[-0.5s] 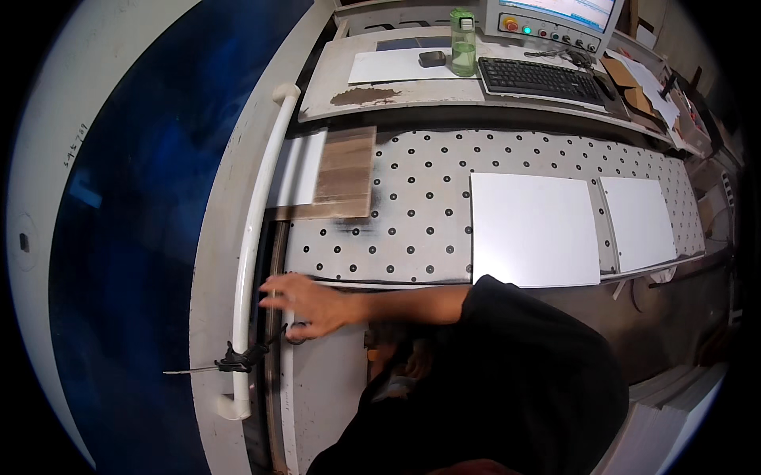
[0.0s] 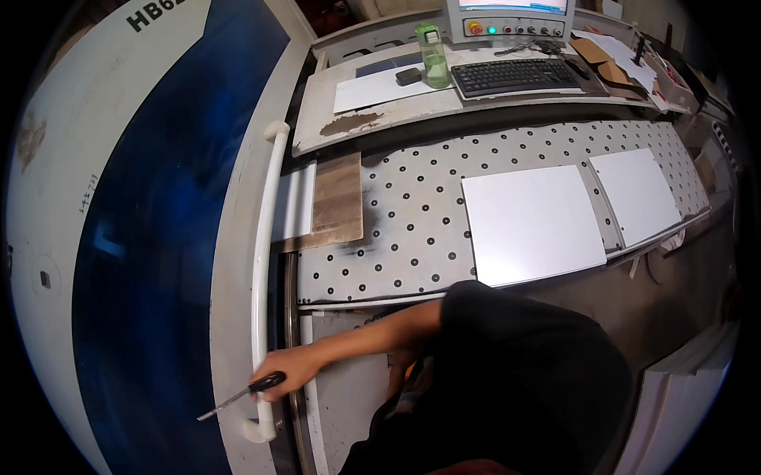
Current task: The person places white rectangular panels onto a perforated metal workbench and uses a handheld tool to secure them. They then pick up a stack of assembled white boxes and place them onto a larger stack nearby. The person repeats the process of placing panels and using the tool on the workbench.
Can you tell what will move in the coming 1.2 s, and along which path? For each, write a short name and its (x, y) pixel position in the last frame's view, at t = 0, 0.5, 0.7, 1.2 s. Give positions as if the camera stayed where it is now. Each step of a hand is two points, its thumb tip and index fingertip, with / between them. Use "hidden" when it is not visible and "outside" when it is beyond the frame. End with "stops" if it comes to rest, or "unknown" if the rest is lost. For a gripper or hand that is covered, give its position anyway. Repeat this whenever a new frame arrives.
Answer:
black air blow gun with metal nozzle: (259, 386) (479, 317) (530, 315) (574, 329)
left hand: (431, 355)/(428, 346) (432, 344)/(435, 335) (425, 349)/(442, 331) (348, 457)/(407, 452)
right hand: (276, 403)/(266, 397) (488, 336)/(496, 339) (533, 330)/(543, 334) (576, 342)/(577, 341)

